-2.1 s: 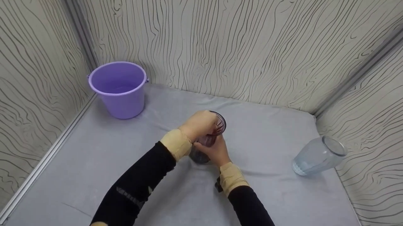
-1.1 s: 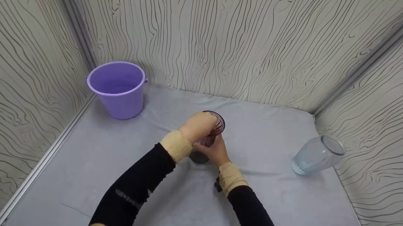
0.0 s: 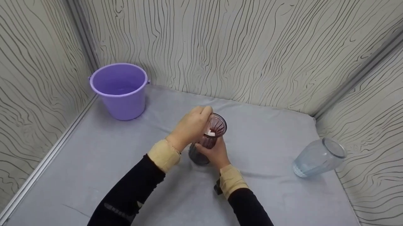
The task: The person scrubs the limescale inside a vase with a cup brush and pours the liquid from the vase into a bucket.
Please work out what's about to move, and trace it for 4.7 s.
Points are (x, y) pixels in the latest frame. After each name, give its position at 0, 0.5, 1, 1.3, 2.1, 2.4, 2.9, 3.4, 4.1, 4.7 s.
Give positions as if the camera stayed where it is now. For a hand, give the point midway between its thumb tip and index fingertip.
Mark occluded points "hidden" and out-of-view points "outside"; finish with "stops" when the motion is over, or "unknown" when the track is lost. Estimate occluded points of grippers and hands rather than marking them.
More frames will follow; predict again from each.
cup brush with pink handle and white sponge: (210, 132) (211, 131) (211, 128) (212, 125) (209, 118) (209, 116) (208, 107) (197, 106) (182, 102) (160, 101)
left hand: (216, 122) (218, 119) (222, 111) (223, 107) (218, 103) (218, 101) (210, 90) (191, 90) (166, 88) (133, 96)

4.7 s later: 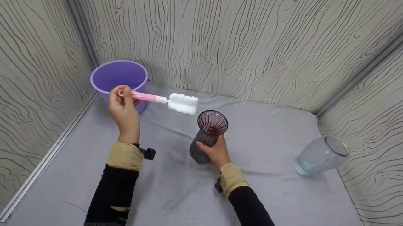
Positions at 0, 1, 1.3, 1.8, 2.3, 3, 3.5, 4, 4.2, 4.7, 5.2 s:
cup brush with pink handle and white sponge: (160, 99) (136, 137) (137, 141) (138, 141) (137, 142) (138, 143) (133, 144) stops
left hand: (133, 94) (117, 149) (118, 151) (121, 152) (123, 152) (130, 151) (157, 142) (202, 138) (211, 140) stops
right hand: (208, 139) (208, 139) (209, 139) (208, 139) (208, 139) (209, 139) (210, 139) (210, 140) (211, 141) (213, 141) (211, 149)

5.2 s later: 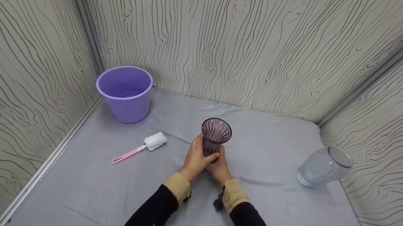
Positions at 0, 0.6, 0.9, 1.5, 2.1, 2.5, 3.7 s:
purple ribbed glass vase: (212, 144) (208, 142) (202, 135) (190, 116) (170, 103) (162, 100) (155, 90)
left hand: (217, 148) (214, 145) (208, 137) (194, 120) (176, 106) (165, 102) (158, 92)
right hand: (213, 156) (209, 154) (204, 147) (195, 132) (183, 119) (177, 114) (170, 99)

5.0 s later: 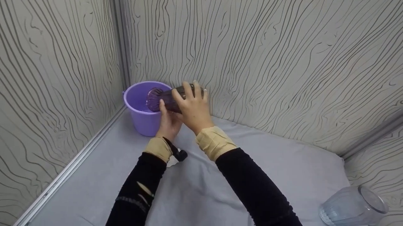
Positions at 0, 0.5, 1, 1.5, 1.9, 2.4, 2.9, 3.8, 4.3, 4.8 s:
purple ribbed glass vase: (173, 99) (164, 97) (168, 101) (181, 112) (197, 123) (225, 146) (237, 146) (239, 139) stops
left hand: (173, 102) (165, 103) (170, 104) (179, 108) (197, 122) (228, 150) (241, 150) (240, 144) stops
right hand: (179, 107) (171, 104) (175, 114) (197, 132) (209, 146) (224, 157) (240, 156) (244, 151) stops

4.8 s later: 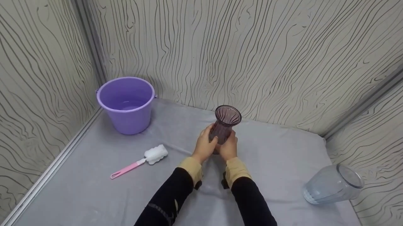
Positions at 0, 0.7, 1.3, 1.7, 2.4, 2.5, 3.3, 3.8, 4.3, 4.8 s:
clear pale blue glass vase: (331, 185) (331, 185) (331, 185) (331, 185) (332, 185) (332, 185) (315, 183) (283, 181) (263, 176) (243, 174)
left hand: (220, 135) (226, 150) (243, 168) (237, 182) (242, 190) (243, 190) (253, 192) (262, 190) (258, 182) (243, 179)
right hand: (226, 141) (235, 148) (274, 167) (309, 180) (350, 189) (348, 189) (328, 187) (295, 184) (272, 181) (250, 178)

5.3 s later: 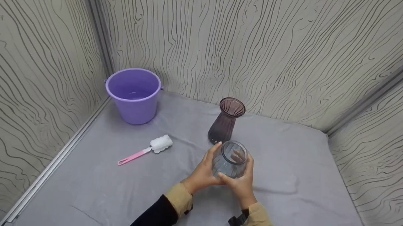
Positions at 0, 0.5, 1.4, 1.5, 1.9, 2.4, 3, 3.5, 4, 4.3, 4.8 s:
cup brush with pink handle and white sponge: (145, 151) (145, 151) (145, 151) (145, 151) (145, 151) (145, 151) (145, 151) (145, 151) (148, 152) (150, 152) (158, 149)
clear pale blue glass vase: (230, 162) (222, 160) stops
left hand: (230, 167) (224, 164) (222, 162) (222, 162) (213, 167) (203, 165) (163, 154) (143, 157) (139, 164) (139, 165) (144, 157)

